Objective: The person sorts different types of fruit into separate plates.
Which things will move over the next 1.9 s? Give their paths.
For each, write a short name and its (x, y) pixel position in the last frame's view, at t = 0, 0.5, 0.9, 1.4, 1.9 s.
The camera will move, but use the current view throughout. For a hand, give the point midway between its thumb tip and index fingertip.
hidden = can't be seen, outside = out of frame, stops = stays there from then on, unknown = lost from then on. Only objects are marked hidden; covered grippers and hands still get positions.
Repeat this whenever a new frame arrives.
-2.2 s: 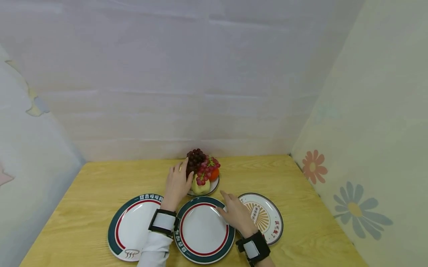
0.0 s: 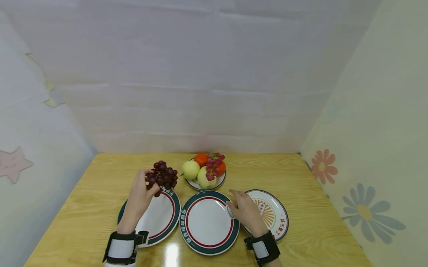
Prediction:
dark purple grape bunch: (162, 177) (144, 202) (142, 208) (146, 207) (146, 207)
left hand: (158, 179) (136, 206) (133, 219) (138, 208) (147, 206)
right hand: (233, 197) (234, 198) (232, 198) (226, 172) (213, 166)

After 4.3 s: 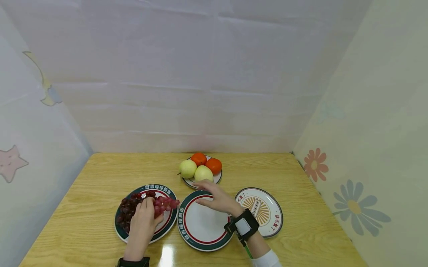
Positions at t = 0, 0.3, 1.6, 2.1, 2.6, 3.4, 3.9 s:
pink-red grape bunch: (164, 205) (162, 210) (156, 217) stops
large pale yellow pear: (203, 175) (203, 175) (202, 175) (202, 174) (194, 203) (194, 209) (192, 214)
small yellow-green pear: (188, 169) (188, 169) (188, 169) (188, 169) (188, 169) (188, 169) (196, 174)
left hand: (162, 209) (160, 214) (182, 228) stops
right hand: (198, 195) (200, 195) (204, 176) (205, 176) (197, 204) (194, 206) (200, 172)

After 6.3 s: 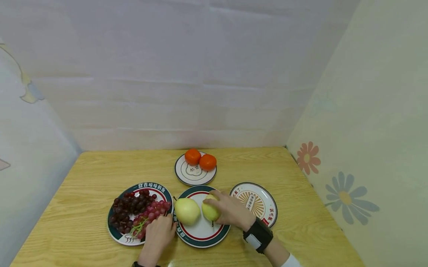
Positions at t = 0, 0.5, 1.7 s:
right hand: (213, 214) (211, 206) (209, 163)

